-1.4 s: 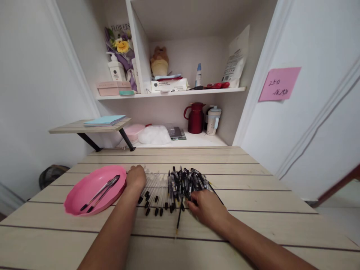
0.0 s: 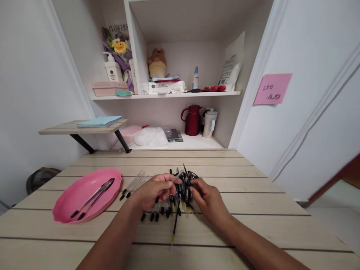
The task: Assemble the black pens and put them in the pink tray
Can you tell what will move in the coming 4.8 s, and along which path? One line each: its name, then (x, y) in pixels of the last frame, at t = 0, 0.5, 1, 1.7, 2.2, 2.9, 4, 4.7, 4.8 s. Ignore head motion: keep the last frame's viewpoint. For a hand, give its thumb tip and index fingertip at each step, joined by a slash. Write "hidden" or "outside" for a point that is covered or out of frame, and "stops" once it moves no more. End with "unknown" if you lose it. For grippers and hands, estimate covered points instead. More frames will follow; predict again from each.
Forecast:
clear pen barrel: (169, 185) (176, 190) (179, 192) (183, 188) (181, 191) (176, 182) (190, 192) stops
black ink refill: (188, 178) (195, 175) (212, 171) (214, 169) (188, 184) (178, 173) (193, 186) (193, 189) (193, 190)
black pen grip: hidden hidden hidden hidden hidden hidden (206, 171) (201, 178) (199, 181)
left hand: (174, 184)/(181, 184) (179, 188)/(186, 186) (182, 191)/(189, 189) (182, 191)/(189, 189) (185, 191)/(190, 189) (179, 183)/(181, 175) (192, 195)/(195, 190) (191, 198)/(197, 190) (191, 198)/(197, 191)
right hand: (193, 189)/(189, 187) (195, 183)/(193, 183) (207, 172)/(208, 172) (208, 174)/(210, 172) (204, 177)/(198, 174) (213, 198)/(216, 201) (209, 171)/(209, 168) (202, 179)/(201, 175) (201, 181)/(200, 179)

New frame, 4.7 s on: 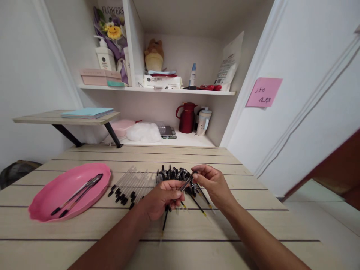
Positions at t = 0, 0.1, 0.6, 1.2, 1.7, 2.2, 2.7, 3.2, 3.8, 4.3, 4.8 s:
clear pen barrel: (182, 188) (182, 189) (178, 190) (169, 178) (150, 171) (144, 167) (156, 172) (171, 192) (175, 193) stops
black ink refill: (184, 185) (184, 186) (181, 186) (171, 174) (151, 167) (144, 163) (157, 169) hidden hidden hidden hidden
black pen grip: (193, 175) (190, 178) (186, 180) (175, 170) (153, 157) (145, 153) (159, 159) (176, 182) (182, 183) stops
small silver pen tip: hidden hidden hidden hidden hidden hidden hidden (182, 186) (192, 173) stops
left hand: (182, 194)/(188, 187) (182, 195)/(188, 187) (184, 190)/(184, 179) (173, 175)/(177, 176) (152, 163)/(157, 161) (145, 159)/(150, 157) (158, 166)/(163, 166) (176, 179)/(179, 181) (181, 185)/(183, 187) stops
right hand: (194, 176)/(193, 172) (192, 178)/(192, 175) (186, 181)/(185, 182) (205, 188)/(205, 191) (193, 194)/(191, 195) (186, 197)/(185, 193) (188, 192)/(187, 194) (181, 188)/(181, 187) (192, 176)/(189, 172) (191, 177)/(187, 173) (192, 175)/(190, 172)

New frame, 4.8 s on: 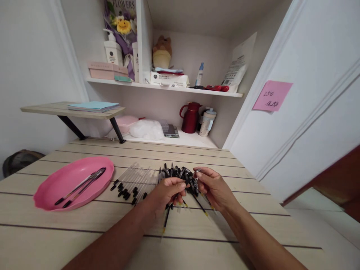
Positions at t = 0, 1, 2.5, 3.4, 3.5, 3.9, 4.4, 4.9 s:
clear pen barrel: (178, 193) (180, 192) (181, 191) (180, 189) (180, 189) (181, 190) (174, 186) (175, 185)
black pen grip: (186, 182) (188, 182) (188, 181) (188, 181) (188, 181) (189, 182) (180, 172) (180, 172)
small silver pen tip: (196, 171) (191, 178) (192, 177) (191, 178) (191, 178) (191, 178) (182, 166) (183, 166)
left hand: (186, 184)/(188, 187) (188, 184)/(188, 186) (188, 184)/(189, 187) (188, 186)/(188, 188) (187, 185)/(188, 188) (188, 186)/(188, 188) (179, 176)/(183, 178) (180, 179)/(180, 178)
right hand: (197, 174)/(194, 170) (192, 182)/(193, 179) (193, 179)/(191, 176) (191, 179)/(192, 179) (192, 179)/(191, 177) (192, 179)/(191, 178) (206, 168)/(205, 169) (207, 181)/(204, 183)

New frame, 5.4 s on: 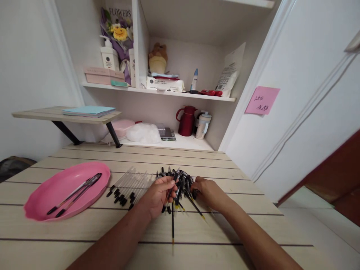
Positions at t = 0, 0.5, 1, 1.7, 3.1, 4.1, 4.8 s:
clear pen barrel: (170, 190) (172, 190) (176, 194) (181, 196) (148, 162) (72, 196) (72, 196)
black ink refill: (172, 187) (173, 188) (177, 190) (183, 192) (152, 159) hidden hidden
black pen grip: (175, 177) (177, 179) (182, 186) (188, 185) (157, 155) hidden hidden
small silver pen tip: (178, 171) (180, 174) (185, 181) hidden hidden hidden hidden
clear and black pen cap: hidden hidden (204, 167) (193, 178) (160, 152) (85, 180) (85, 180)
black ink refill: (173, 224) (173, 224) (173, 224) (173, 224) (173, 224) (173, 224) (167, 231)
left hand: (176, 183)/(176, 182) (177, 184)/(177, 183) (182, 190)/(181, 190) (187, 198)/(188, 195) (154, 163)/(155, 160) (112, 185)/(115, 185) (142, 187)/(141, 186)
right hand: (200, 193)/(193, 196) (200, 196)/(195, 196) (206, 169)/(202, 165) (192, 178)/(191, 174) (191, 178)/(187, 179) (179, 219)/(172, 223) (169, 235)/(173, 237)

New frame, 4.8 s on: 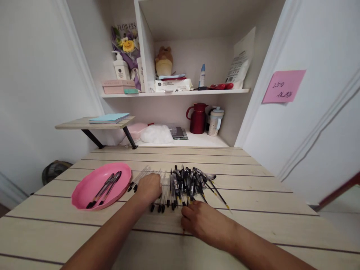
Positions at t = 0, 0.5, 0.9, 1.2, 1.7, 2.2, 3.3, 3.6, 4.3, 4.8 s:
clear pen barrel: hidden hidden hidden (162, 173) (178, 191) (177, 177) (172, 170) (172, 170) (175, 173) (171, 172)
black ink refill: (184, 224) (184, 223) (183, 222) (193, 206) (206, 171) (207, 154) (190, 156) (188, 158) (181, 160) (173, 163)
left hand: (158, 183)/(157, 183) (145, 174)/(146, 172) (143, 173)/(146, 171) (165, 174)/(169, 170) (184, 189)/(188, 185) (183, 174)/(186, 170) (174, 171)/(177, 166) (174, 171)/(177, 167) (178, 174)/(179, 168) (174, 170)/(176, 166)
right hand: (186, 227)/(190, 229) (187, 229)/(190, 230) (185, 231)/(190, 233) (190, 207)/(186, 207) (208, 172)/(206, 171) (208, 151)/(204, 149) (194, 158)/(189, 157) (193, 159)/(189, 159) (191, 159)/(183, 155) (193, 174)/(192, 176)

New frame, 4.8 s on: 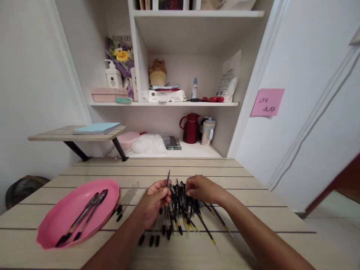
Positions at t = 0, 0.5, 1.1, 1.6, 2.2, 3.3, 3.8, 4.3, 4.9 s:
clear pen barrel: (165, 192) (165, 192) (165, 193) (167, 193) (172, 196) (172, 197) (168, 196) stops
black ink refill: (168, 181) (167, 180) (167, 181) (170, 184) (176, 189) (175, 193) (170, 193) stops
black pen grip: hidden hidden hidden (192, 189) (187, 176) (178, 187) (173, 187) (170, 181) (170, 183)
left hand: (168, 190)/(171, 184) (167, 190)/(170, 183) (168, 190)/(171, 184) (170, 192)/(173, 186) (174, 197)/(178, 194) (175, 196)/(178, 190) (172, 193)/(174, 183) (169, 187)/(174, 184) (169, 188)/(174, 189)
right hand: (190, 193)/(188, 194) (197, 188)/(194, 190) (197, 201)/(194, 196) (195, 197)/(193, 196) (191, 178)/(190, 174) (180, 185)/(179, 184) (172, 185)/(180, 189) (192, 177)/(195, 184) (213, 189)/(206, 187)

